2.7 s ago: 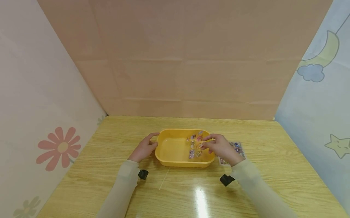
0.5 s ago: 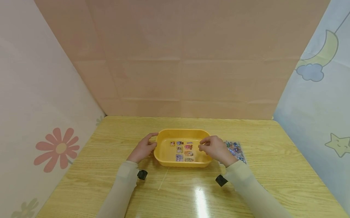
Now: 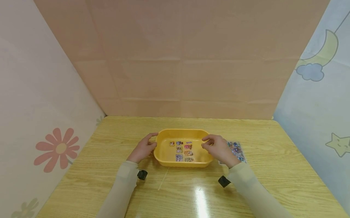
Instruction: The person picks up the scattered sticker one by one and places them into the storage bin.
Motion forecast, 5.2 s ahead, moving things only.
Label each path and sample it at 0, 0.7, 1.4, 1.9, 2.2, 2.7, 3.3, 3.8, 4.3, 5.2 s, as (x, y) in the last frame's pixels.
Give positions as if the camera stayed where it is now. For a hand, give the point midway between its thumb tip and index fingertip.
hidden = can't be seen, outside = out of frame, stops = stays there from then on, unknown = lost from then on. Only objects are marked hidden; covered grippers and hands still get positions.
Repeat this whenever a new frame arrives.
right hand: (205, 144) (218, 143) (232, 150) (238, 151) (238, 150) (238, 151) (237, 152) (237, 152) (237, 152) (243, 149)

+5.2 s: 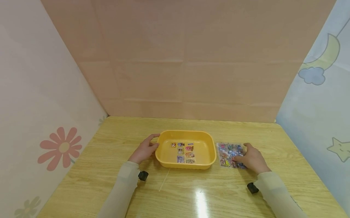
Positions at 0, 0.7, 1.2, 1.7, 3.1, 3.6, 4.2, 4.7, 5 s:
clear sticker sheet with colorful stickers: (231, 154) (232, 155) (232, 152) (232, 147) (226, 144) (220, 144) (212, 145) (205, 146) (202, 147)
right hand: (244, 152) (248, 152) (248, 147) (249, 144) (242, 140) (236, 140) (228, 141) (222, 141) (216, 142)

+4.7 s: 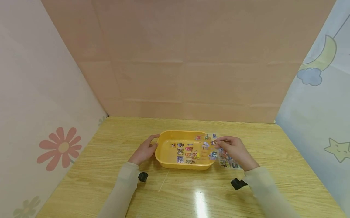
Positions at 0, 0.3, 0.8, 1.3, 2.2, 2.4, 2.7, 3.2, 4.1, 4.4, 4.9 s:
clear sticker sheet with colorful stickers: (205, 147) (201, 147) (197, 150) (195, 151) (178, 153) stops
right hand: (221, 142) (216, 143) (211, 145) (208, 145) (206, 147) (207, 146) (211, 145) (220, 145) (234, 150) (237, 152) (239, 153)

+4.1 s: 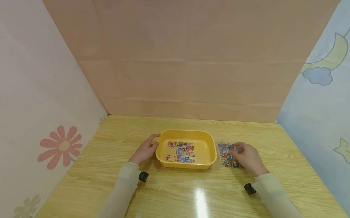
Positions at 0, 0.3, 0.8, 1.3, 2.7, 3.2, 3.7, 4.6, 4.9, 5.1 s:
right hand: (235, 150) (239, 152) (240, 153) (241, 154) (241, 153) (245, 153) (249, 153) (253, 151) stops

